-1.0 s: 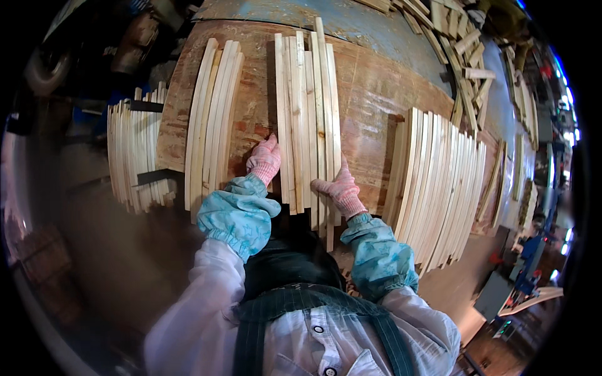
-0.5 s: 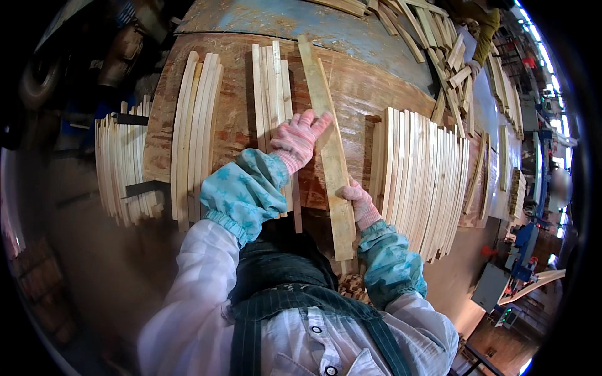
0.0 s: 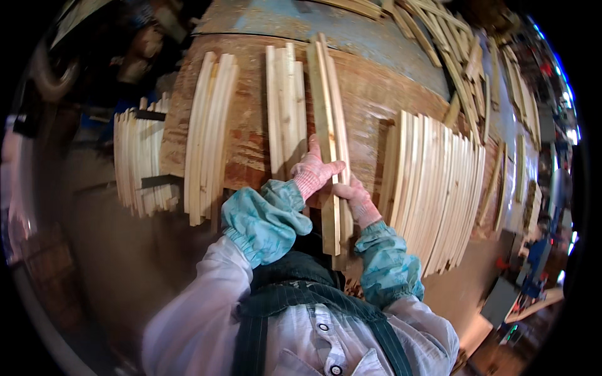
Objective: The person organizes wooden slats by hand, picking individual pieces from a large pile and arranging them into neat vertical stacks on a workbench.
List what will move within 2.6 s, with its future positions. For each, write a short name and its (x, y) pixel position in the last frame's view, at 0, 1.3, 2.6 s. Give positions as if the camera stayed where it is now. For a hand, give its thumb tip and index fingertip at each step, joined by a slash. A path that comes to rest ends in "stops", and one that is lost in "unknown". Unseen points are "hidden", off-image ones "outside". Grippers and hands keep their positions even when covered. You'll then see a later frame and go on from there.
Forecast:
pale wooden slat with a yellowish face: (325, 150) (125, 165) hidden
long pale wooden slats: (341, 146) (381, 196) hidden
left hand: (343, 165)/(311, 140) (130, 173)/(129, 174) (290, 167)/(282, 144)
right hand: (335, 187)/(333, 171) (369, 206)/(372, 205) (299, 156)/(322, 157)

